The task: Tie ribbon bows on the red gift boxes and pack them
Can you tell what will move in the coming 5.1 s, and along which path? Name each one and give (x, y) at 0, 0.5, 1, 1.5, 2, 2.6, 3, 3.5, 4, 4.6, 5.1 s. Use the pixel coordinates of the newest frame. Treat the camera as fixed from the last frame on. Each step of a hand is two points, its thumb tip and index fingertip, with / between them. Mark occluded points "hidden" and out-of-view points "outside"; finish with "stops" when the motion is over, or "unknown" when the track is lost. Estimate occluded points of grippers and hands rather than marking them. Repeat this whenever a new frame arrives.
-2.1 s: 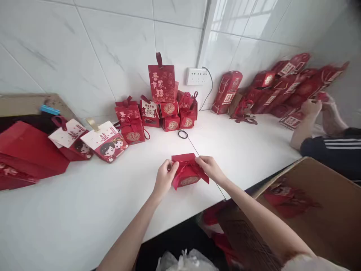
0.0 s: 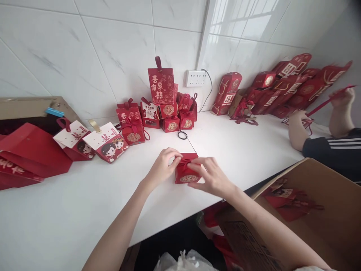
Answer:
red gift box with ribbon bow and gold emblem: (187, 169) (191, 167) (190, 168) (189, 168) (187, 168) (190, 169) (192, 168) (218, 165) (259, 186) (317, 230) hidden
left hand: (180, 158)/(183, 160) (188, 162)/(188, 165) (188, 162)/(189, 165) (188, 163)/(188, 165) (180, 155)/(174, 163) (179, 158)/(175, 166) (184, 160)/(181, 164) (215, 185)/(216, 190) (220, 173)/(220, 176) (261, 227)/(257, 220) (263, 233)/(258, 222)
right hand: (187, 183)/(187, 165) (185, 179)/(183, 183) (201, 166)/(201, 167) (204, 174)/(211, 183) (192, 154)/(205, 162) (201, 158)/(205, 168) (195, 181)/(198, 151) (216, 177)/(238, 158) (282, 182)/(254, 185) (315, 246)/(333, 223) unknown

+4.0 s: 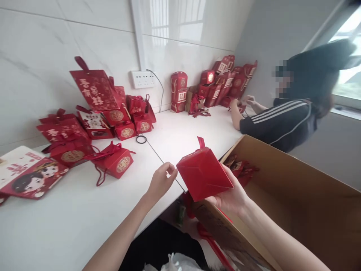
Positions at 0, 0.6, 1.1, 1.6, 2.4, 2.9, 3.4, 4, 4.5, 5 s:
red gift box with ribbon bow and gold emblem: (204, 173) (256, 191) hidden hidden hidden hidden hidden hidden hidden hidden
red gift box with ribbon bow and cord handle: (115, 161) (115, 161) (115, 161) (115, 161) (121, 171) (134, 184) (137, 181) stops
left hand: (175, 170)/(176, 173) (217, 207)/(215, 202) (218, 212)/(216, 203) (154, 170)/(152, 161) (91, 169)/(97, 165) (118, 170)/(122, 168) (134, 176)/(135, 178) (138, 174)/(139, 176) (138, 174)/(138, 177) (130, 171)/(129, 169)
right hand: (219, 163)/(201, 173) (256, 204)/(263, 182) unknown

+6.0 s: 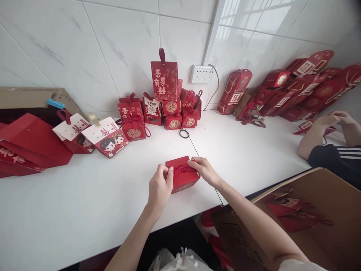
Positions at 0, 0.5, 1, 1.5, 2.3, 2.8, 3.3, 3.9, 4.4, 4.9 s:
red gift box with ribbon bow and cord handle: (182, 175) (184, 174) (206, 162) (289, 194) hidden hidden hidden hidden hidden hidden
red and white cartoon couple box with gold ribbon loop: (107, 138) (107, 138) (107, 138) (107, 138) (107, 138) (107, 138) (113, 146) (174, 167) (167, 168) (167, 171)
left hand: (171, 168)/(168, 176) (172, 165)/(169, 171) (207, 186)/(209, 187) (226, 176)/(226, 177) (254, 221)/(257, 220) (181, 150)/(181, 141) (94, 145)/(93, 149) (154, 175)/(150, 161) (158, 158)/(157, 160) (159, 164)/(156, 170)
right hand: (187, 161)/(195, 169) (192, 168)/(192, 155) (205, 174)/(222, 154) (324, 198)/(278, 187) unknown

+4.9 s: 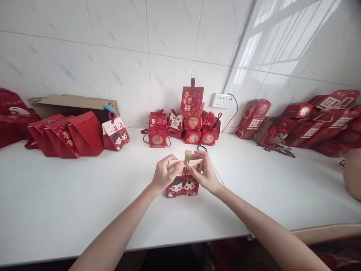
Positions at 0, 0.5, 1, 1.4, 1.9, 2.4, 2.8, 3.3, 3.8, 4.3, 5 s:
red and white cartoon couple box with gold ribbon loop: (183, 180) (187, 177) (184, 180) (185, 185) (188, 187) (190, 189) (189, 188) stops
left hand: (182, 162)/(177, 169) (182, 171)/(189, 163) (183, 164)/(184, 158) (188, 165)/(189, 165) (189, 165)/(187, 167) (192, 169)/(189, 169) (191, 169)/(192, 167) (190, 169)/(197, 163) stops
right hand: (188, 167)/(192, 156) (186, 175)/(190, 156) (202, 162)/(199, 152) (193, 169)/(195, 159) (198, 162)/(194, 167) (196, 164)/(198, 166) (197, 162)/(197, 163) (195, 168)/(198, 163) stops

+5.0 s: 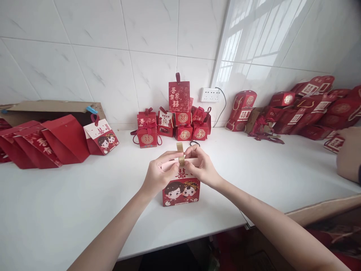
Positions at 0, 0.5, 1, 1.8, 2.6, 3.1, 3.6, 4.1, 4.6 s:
red and white cartoon couple box with gold ribbon loop: (181, 186) (181, 186) (181, 186) (180, 186) (179, 192) (179, 192) (179, 192) (183, 182) (201, 169)
left hand: (181, 163)/(185, 155) (179, 164)/(184, 155) (181, 163)/(184, 155) (179, 163)/(182, 155) (174, 161)/(177, 154) (174, 162)/(178, 154) (174, 161)/(179, 154) (174, 162)/(170, 142) (179, 162)/(178, 160)
right hand: (185, 164)/(187, 156) (186, 165)/(187, 157) (185, 164)/(187, 157) (184, 163)/(186, 155) (181, 159)/(184, 158) (181, 158)/(183, 160) (180, 160)/(184, 160) (190, 152)/(192, 152) (209, 159)/(209, 160)

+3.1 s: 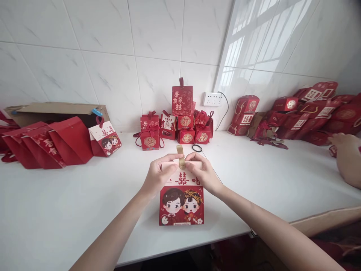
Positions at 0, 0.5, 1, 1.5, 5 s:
red and white cartoon couple box with gold ribbon loop: (182, 196) (182, 196) (186, 186) (204, 173) hidden
red cube gift box with ribbon and cord handle: (150, 139) (150, 139) (150, 139) (150, 139) (189, 170)
left hand: (177, 165)/(181, 157) (178, 164)/(182, 157) (177, 166)/(173, 145) (183, 165)/(181, 163) (182, 175)/(181, 156)
right hand: (185, 162)/(187, 163) (184, 163)/(187, 164) (194, 156)/(196, 156) (212, 163)/(212, 164) (269, 203)/(272, 197)

